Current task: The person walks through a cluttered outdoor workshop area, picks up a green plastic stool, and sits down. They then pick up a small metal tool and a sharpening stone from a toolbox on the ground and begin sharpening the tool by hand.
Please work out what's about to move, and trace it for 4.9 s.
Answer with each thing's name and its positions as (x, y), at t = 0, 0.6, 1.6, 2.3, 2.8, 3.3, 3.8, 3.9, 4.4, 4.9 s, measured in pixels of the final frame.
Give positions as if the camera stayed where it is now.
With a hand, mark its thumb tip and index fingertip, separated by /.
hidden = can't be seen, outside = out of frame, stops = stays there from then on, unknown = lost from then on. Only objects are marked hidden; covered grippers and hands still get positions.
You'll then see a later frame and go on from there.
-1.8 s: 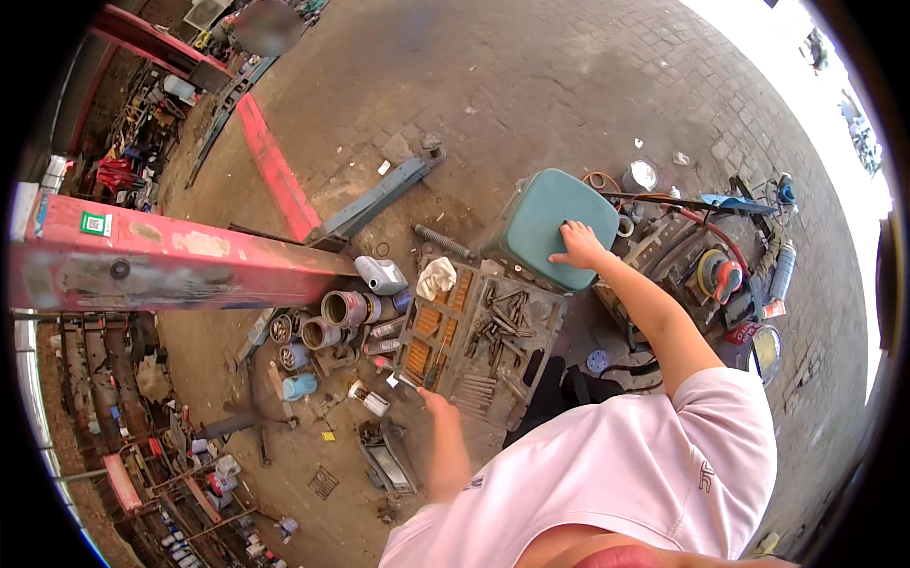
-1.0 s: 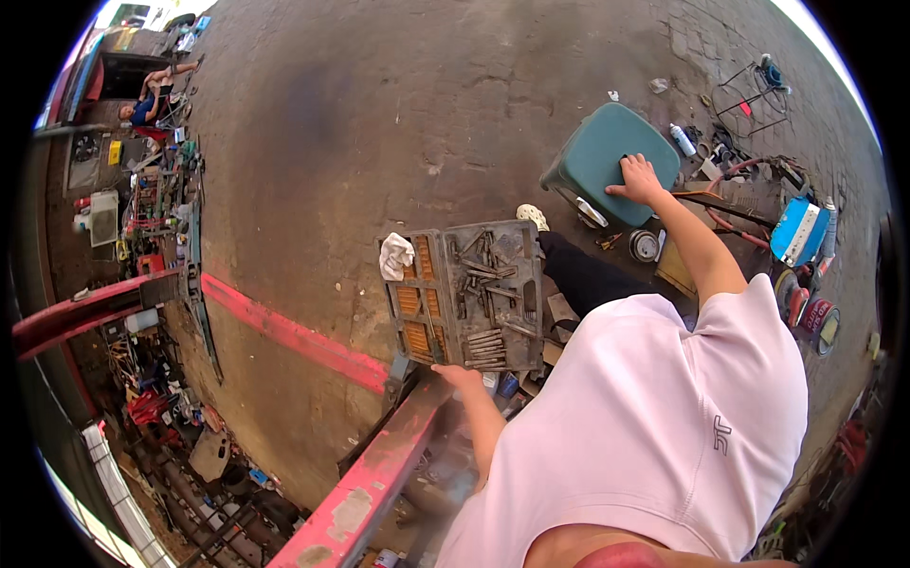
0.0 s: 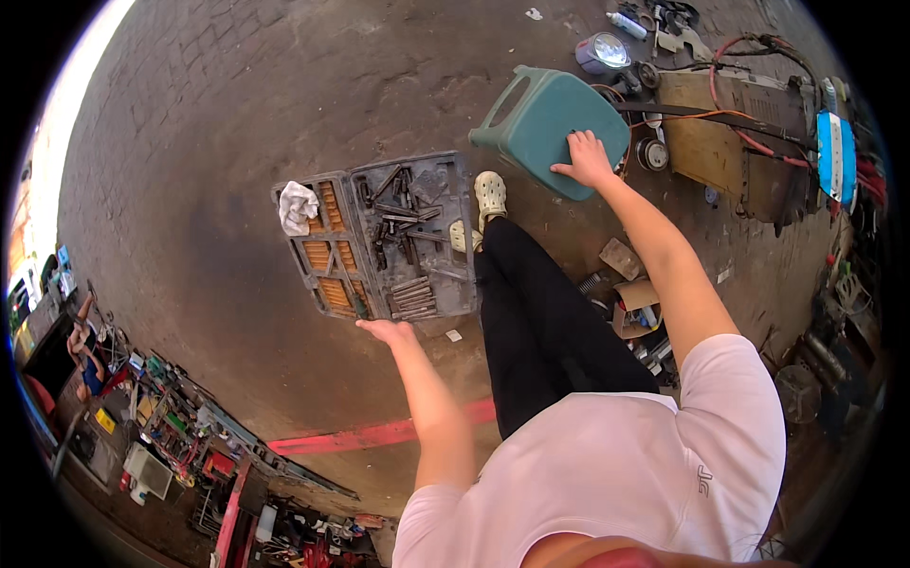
green plastic stool: (555, 131) (570, 206) (621, 333) (587, 368) (558, 395) stops
open gray tool case: (378, 239) (363, 213) (368, 219) stops
left hand: (352, 321)/(369, 314) (325, 291)/(341, 274) (332, 281)/(352, 284) (374, 504)/(377, 503) (389, 556)/(385, 552) outside outside outside outside (726, 279)/(734, 289)
right hand: (556, 170)/(571, 144) (566, 237)/(596, 229) (624, 389)/(645, 385) (582, 413)/(603, 408) (484, 550)/(495, 545) outside outside outside outside (764, 240)/(766, 225)

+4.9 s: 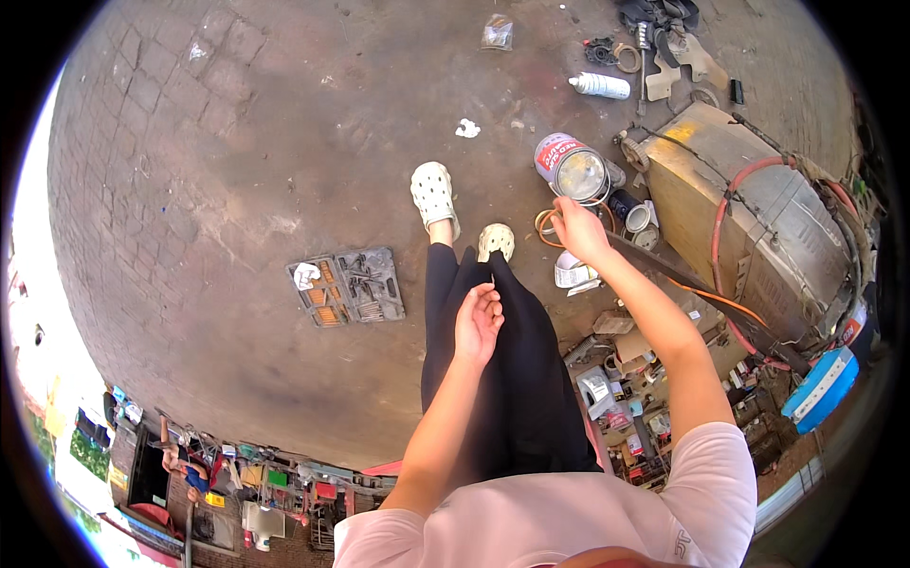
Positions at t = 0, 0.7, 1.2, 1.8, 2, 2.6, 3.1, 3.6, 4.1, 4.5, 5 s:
clear plastic cup: (496, 33) (496, 33) (479, 248) (409, 276) (371, 294) (414, 432) (407, 471) (378, 447) (379, 448) (383, 463) (387, 469)
left hand: (476, 293)/(492, 291) (490, 244)/(501, 244) (519, 338)/(525, 337) (407, 368)/(407, 364) (401, 371)/(399, 368) (433, 419)/(398, 422) (415, 450)/(390, 460) (376, 418)/(359, 433) (384, 410)/(359, 421) (385, 419)/(361, 425) (379, 417)/(364, 427)
right hand: (557, 222)/(561, 207) (480, 119)/(501, 94) (478, 282)/(493, 252) (410, 308)/(417, 287) (387, 318)/(386, 301) (436, 443)/(426, 443) (431, 478)/(425, 482) (386, 445)/(383, 440) (383, 440)/(385, 435) (389, 454)/(383, 451) (383, 447)/(388, 444)

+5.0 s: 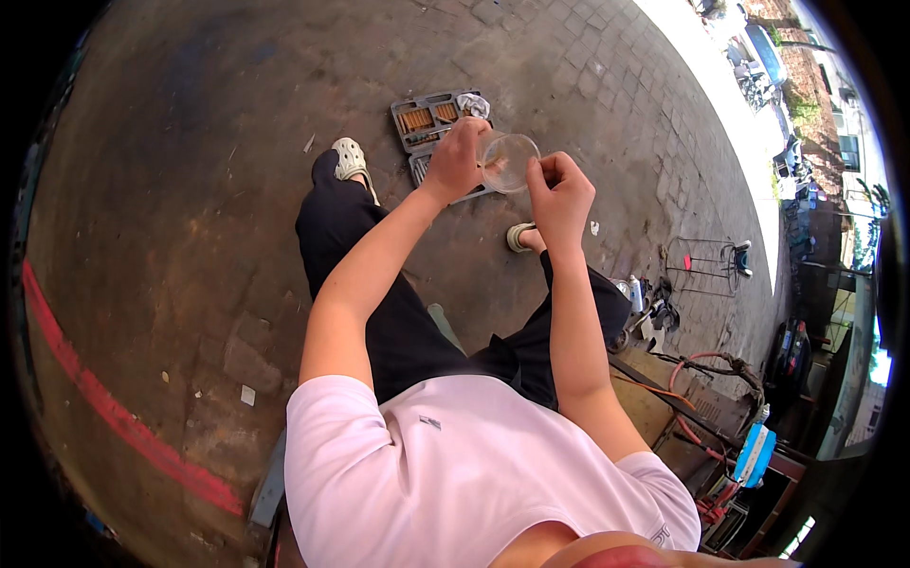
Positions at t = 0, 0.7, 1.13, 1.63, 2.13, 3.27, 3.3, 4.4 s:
open gray tool case: (438, 139) (438, 139) (438, 139) (438, 139) (453, 145) (443, 169) (443, 172) (433, 173)
clear plastic cup: (505, 162) (526, 189) (531, 186) (532, 169) stops
left hand: (503, 162)/(486, 131) (449, 170)/(443, 162) (446, 181)/(437, 178) (463, 191)/(463, 176) (470, 196)/(470, 181) (475, 204)/(475, 188) (475, 205)/(476, 189) (446, 200)/(449, 190)
right hand: (533, 162)/(538, 172) (544, 194)/(545, 205) (533, 203)/(530, 210) (533, 186)/(530, 192) (499, 193)/(509, 191) (449, 226)/(450, 237) (450, 230)/(450, 241) (486, 141)/(488, 141)

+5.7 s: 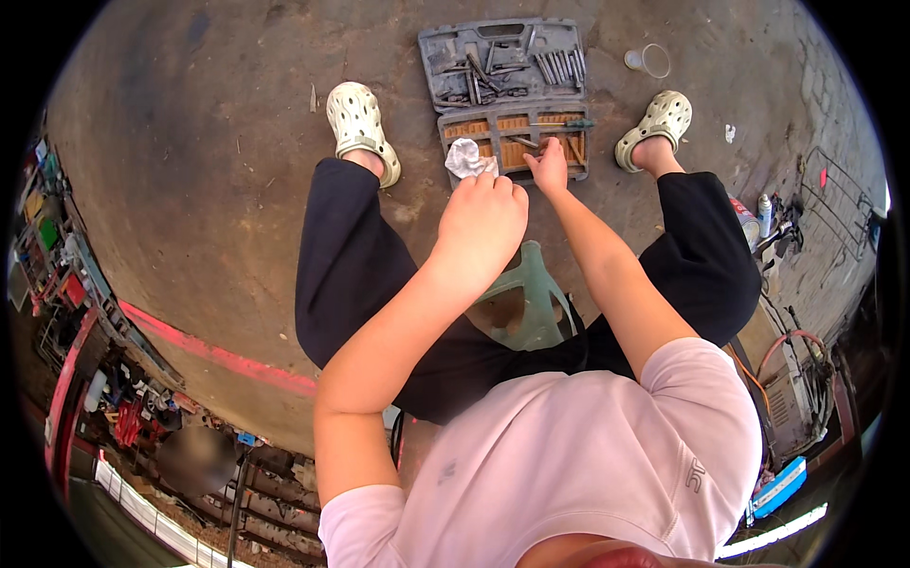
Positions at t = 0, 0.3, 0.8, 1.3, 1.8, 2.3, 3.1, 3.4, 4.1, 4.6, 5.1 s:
open gray tool case: (505, 102) (505, 102) (505, 102) (505, 102) (505, 102) (505, 102) (505, 102) (501, 105) (500, 89) (499, 79) (499, 79)
small metal tool bit: (525, 142) (523, 157) (645, 274) (492, 286) (509, 297) (511, 278) (399, 77) (353, 90) (363, 165) (396, 179) (475, 155)
small dark flat sharpening stone: hidden hidden hidden hidden hidden hidden hidden hidden hidden (448, 30) (459, 112)
left hand: (509, 227)/(504, 202) (517, 199)/(504, 178) (643, 332)/(665, 298) (497, 281)/(504, 279) (502, 274)/(515, 286) (498, 249)/(514, 267) (387, 40)/(446, 67) (330, 61)/(401, 75) (332, 139)/(393, 157) (365, 151)/(429, 180) (449, 112)/(508, 156)
right hand: (531, 154)/(541, 151) (518, 147)/(522, 155) (639, 309)/(620, 299) (564, 333)/(573, 346) (528, 297)/(528, 304) (534, 274)/(532, 278) (536, 187)/(536, 190) (526, 174)/(524, 179) (518, 155)/(520, 164) (451, 38)/(447, 24) (450, 119)/(464, 110)

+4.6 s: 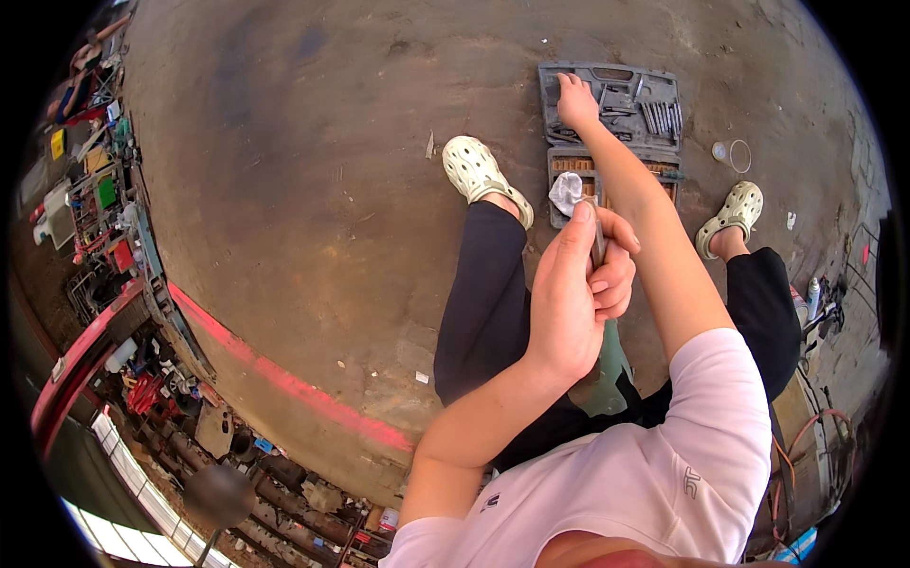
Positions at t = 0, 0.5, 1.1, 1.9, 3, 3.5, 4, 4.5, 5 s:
small metal tool bit: (596, 239) (657, 231) (618, 151) (635, 510) (657, 499) (664, 487) (670, 478) (675, 466) (671, 459)
small dark flat sharpening stone: (562, 85) (572, 170) (652, 344) (698, 509) (692, 498) (699, 496) (714, 487) (713, 473) (709, 472)
left hand: (570, 205)/(625, 245) (650, 189)/(683, 236) (614, 128)/(620, 158) (669, 515)/(669, 516) (682, 506)/(682, 500) (689, 499)/(697, 488) (697, 492)/(704, 476) (700, 478)/(705, 463) (699, 472)/(700, 461)
right hand: (565, 94)/(561, 79) (563, 175)/(576, 168) (630, 354)/(644, 328) (707, 505)/(718, 493) (708, 498)/(710, 489) (710, 501)/(718, 491) (731, 491)/(738, 479) (728, 480)/(738, 460) (722, 478)/(731, 463)

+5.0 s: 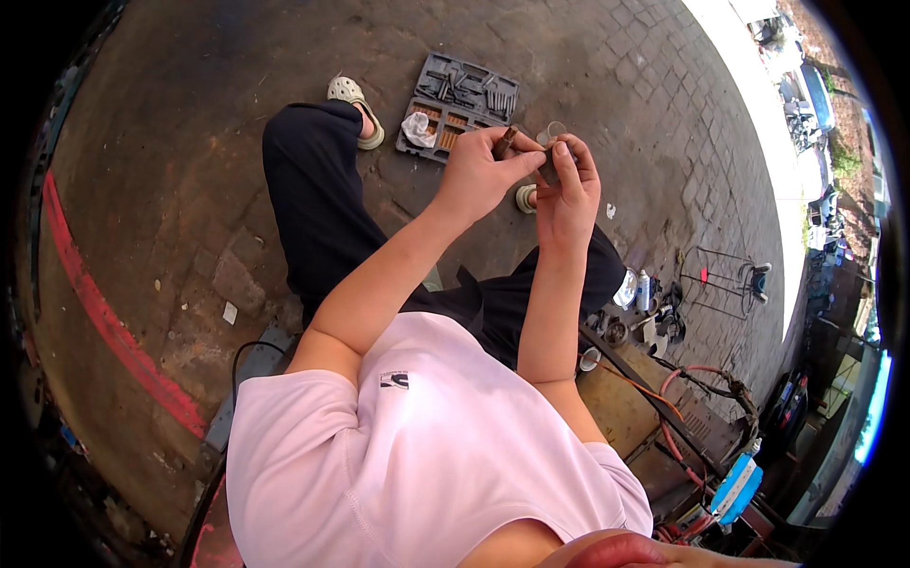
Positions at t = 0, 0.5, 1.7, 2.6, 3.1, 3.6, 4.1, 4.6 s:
small metal tool bit: (503, 142) (506, 148) (492, 135) (499, 146) (518, 164) (532, 187) (521, 176) (516, 173)
left hand: (538, 158)/(535, 155) (537, 163)/(532, 160) (524, 143)/(526, 148) (526, 161)/(523, 157) (527, 165)/(521, 156) (519, 178)/(532, 164) (529, 172)/(546, 149) (530, 166)/(545, 147)
right hand: (562, 146)/(563, 137) (562, 154)/(557, 147) (526, 169)/(544, 152) (544, 157)/(543, 150) (542, 161)/(544, 156) (546, 165)/(548, 161) stops

